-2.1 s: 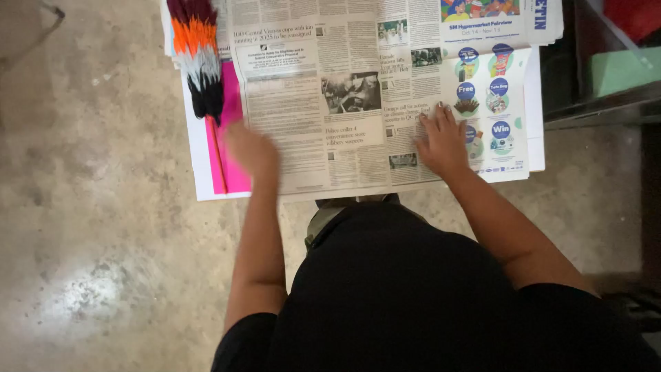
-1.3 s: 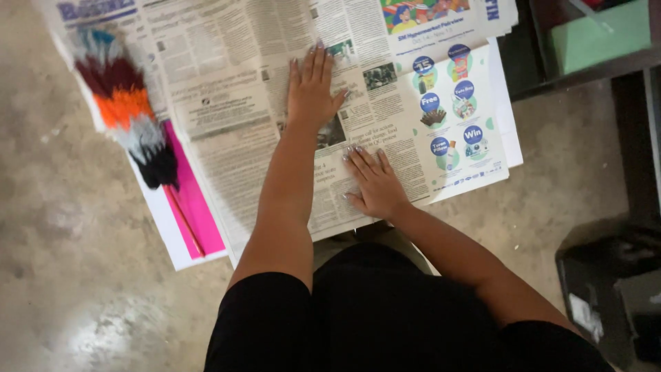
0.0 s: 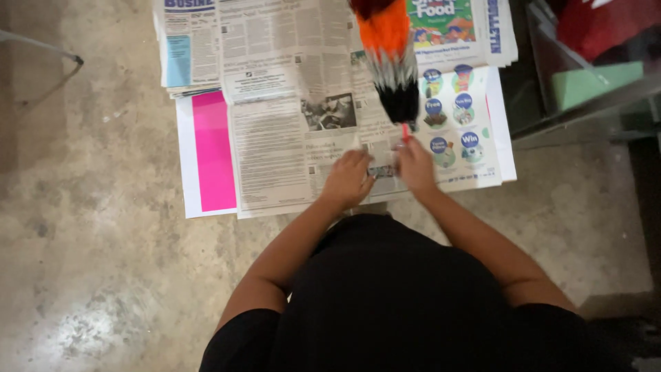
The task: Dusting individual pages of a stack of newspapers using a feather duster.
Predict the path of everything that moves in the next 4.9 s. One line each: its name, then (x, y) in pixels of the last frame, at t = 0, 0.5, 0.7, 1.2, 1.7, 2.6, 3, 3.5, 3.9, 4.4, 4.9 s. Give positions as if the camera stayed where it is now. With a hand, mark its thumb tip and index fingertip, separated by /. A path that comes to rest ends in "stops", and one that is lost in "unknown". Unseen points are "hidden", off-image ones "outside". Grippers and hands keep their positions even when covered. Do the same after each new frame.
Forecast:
multicolored feather duster: (395, 74) (438, 153) (482, 143) (492, 136) (362, 47) (475, 32) (351, 100) (283, 184) (316, 180) (240, 120) (302, 50)
left hand: (374, 179)/(371, 158) (379, 179)/(370, 149) (378, 179)/(368, 148) (375, 200)/(369, 150) (376, 201)/(368, 152) (371, 202)/(367, 155) (371, 167)/(370, 155) (295, 248)/(285, 238) (312, 246)/(306, 233) (286, 200)/(264, 170) (301, 136)/(294, 108)
right hand: (402, 148)/(396, 146) (463, 218)/(461, 217) (484, 211)/(483, 213) (495, 203)/(497, 203) (394, 115)/(394, 105) (467, 114)/(471, 106) (371, 181)/(369, 158) (411, 169)/(410, 145) (411, 172)/(409, 148) (416, 171)/(415, 146) (418, 167)/(417, 142)

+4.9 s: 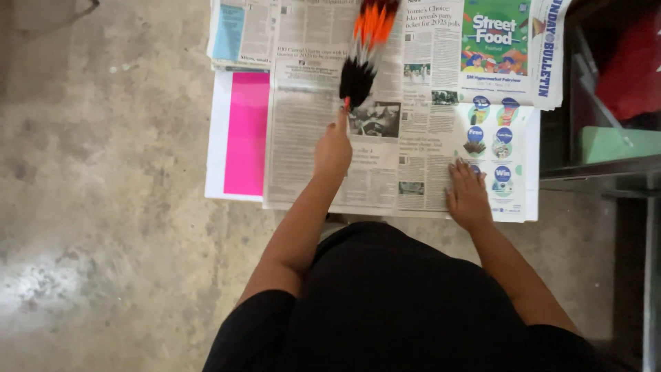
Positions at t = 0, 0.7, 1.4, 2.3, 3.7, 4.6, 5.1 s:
multicolored feather duster: (364, 56) (286, 52) (248, 61) (248, 61) (248, 61) (248, 61) (256, 72)
open newspaper: (401, 98) (401, 98) (401, 98) (417, 104) (408, 119) stops
left hand: (341, 138)/(340, 109) (280, 127)/(274, 102) (297, 136)/(285, 122) (456, 163)/(436, 150) (285, 138)/(265, 118) (418, 110)/(410, 79) (255, 128)/(254, 128)
right hand: (447, 190)/(451, 167) (450, 191)/(454, 166) (522, 197)/(535, 198) (527, 170)/(533, 170) (403, 166)/(415, 139) (402, 196)/(412, 168) (400, 197)/(409, 168)

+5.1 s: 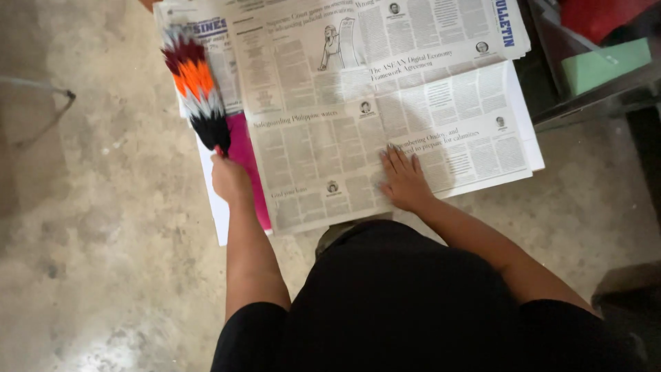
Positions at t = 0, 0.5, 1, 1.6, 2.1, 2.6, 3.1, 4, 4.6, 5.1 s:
multicolored feather duster: (205, 106) (386, 143) (443, 189) (447, 184) (437, 90) (491, 50) (519, 65) (282, 217) (291, 217) (345, 102)
left hand: (224, 159)/(224, 158) (393, 187)/(399, 182) (398, 234)/(396, 209) (393, 217)/(396, 194) (398, 227)/(406, 199) (402, 229)/(408, 200) (398, 231)/(408, 204) (306, 269)/(299, 264) (310, 275)/(293, 262) (336, 171)/(328, 159)
right hand: (382, 184)/(382, 154) (403, 214)/(392, 200) (466, 239)/(463, 228) (472, 234)/(471, 232) (448, 159)/(448, 153) (486, 118)/(501, 105) (510, 130)/(522, 120) (436, 203)/(432, 184) (447, 207)/(442, 190) (376, 200)/(374, 173)

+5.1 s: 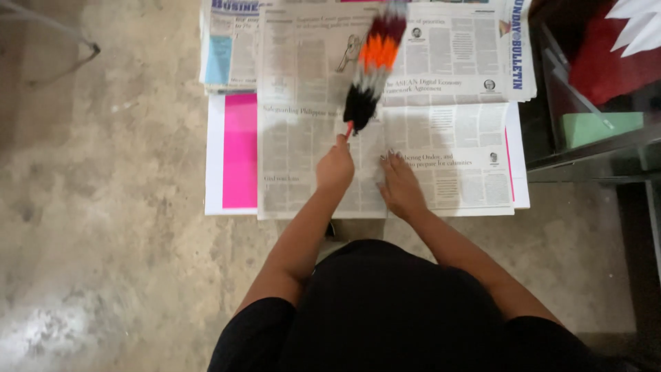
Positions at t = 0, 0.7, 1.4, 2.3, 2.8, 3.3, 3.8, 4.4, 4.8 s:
multicolored feather duster: (369, 81) (288, 62) (233, 68) stops
left hand: (347, 147)/(341, 137) (281, 127)/(277, 118) (321, 151)/(314, 140) (381, 211)/(393, 179) (389, 214)/(393, 179) (449, 100)/(403, 86) (268, 120)/(265, 125) (280, 125)/(255, 107) (398, 98)/(387, 69)
right hand: (379, 184)/(382, 158) (378, 179)/(381, 154) (508, 181)/(530, 180) (504, 184)/(509, 184) (509, 183)/(512, 183) (421, 163)/(414, 156) (388, 134)/(387, 112) (369, 125)/(372, 102) (373, 159)/(377, 129)

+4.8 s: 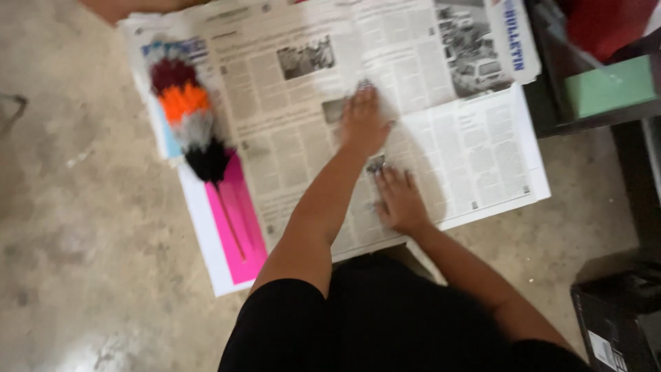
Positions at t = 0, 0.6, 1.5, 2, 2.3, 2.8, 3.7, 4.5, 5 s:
multicolored feather duster: (196, 132) (196, 132) (395, 165) (439, 218) (515, 187) (470, 192) (458, 94) (534, 80) (426, 194)
left hand: (391, 126)/(373, 92) (356, 103)/(325, 67) (408, 253)/(394, 234) (422, 259)/(418, 235) (420, 260)/(417, 236) (420, 258)/(418, 232) (404, 245)/(410, 218) (404, 248)/(410, 223) (434, 244)/(431, 234)
right hand: (377, 204)/(377, 172) (378, 209)/(381, 175) (404, 255)/(392, 246) (465, 269)/(462, 268) (510, 237)/(508, 236) (492, 243)/(491, 238) (470, 164)/(479, 154) (520, 146)/(532, 137) (428, 258)/(422, 240)

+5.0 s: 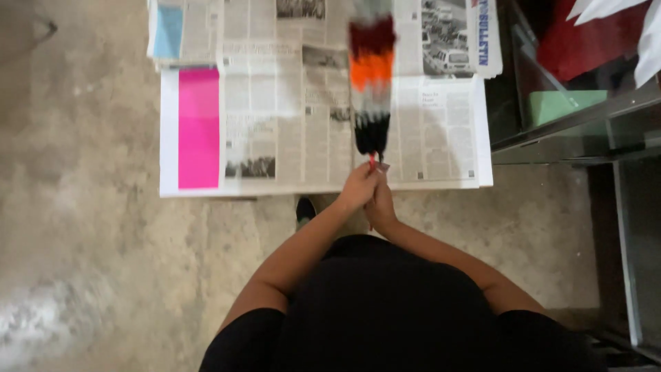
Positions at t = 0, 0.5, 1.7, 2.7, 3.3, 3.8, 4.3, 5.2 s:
multicolored feather duster: (372, 104) (307, 156) (324, 30) (211, 37) (207, 58) stops
open newspaper: (349, 74) (349, 74) (349, 74) (349, 74) (349, 74) (374, 78) (386, 73) (372, 98)
left hand: (379, 172)/(380, 168) (299, 217)/(295, 206) (318, 122)/(306, 100) (228, 113)/(214, 91) (298, 149)/(293, 125) (379, 197)/(397, 169) (402, 141)/(405, 133) (250, 106)/(246, 110)
right hand: (370, 181)/(369, 167) (418, 177)/(418, 158) (414, 155)/(420, 135) (429, 154)/(438, 133) (497, 174)/(511, 176) (510, 169)/(512, 167) (518, 123)/(521, 120) (378, 141)/(380, 118)

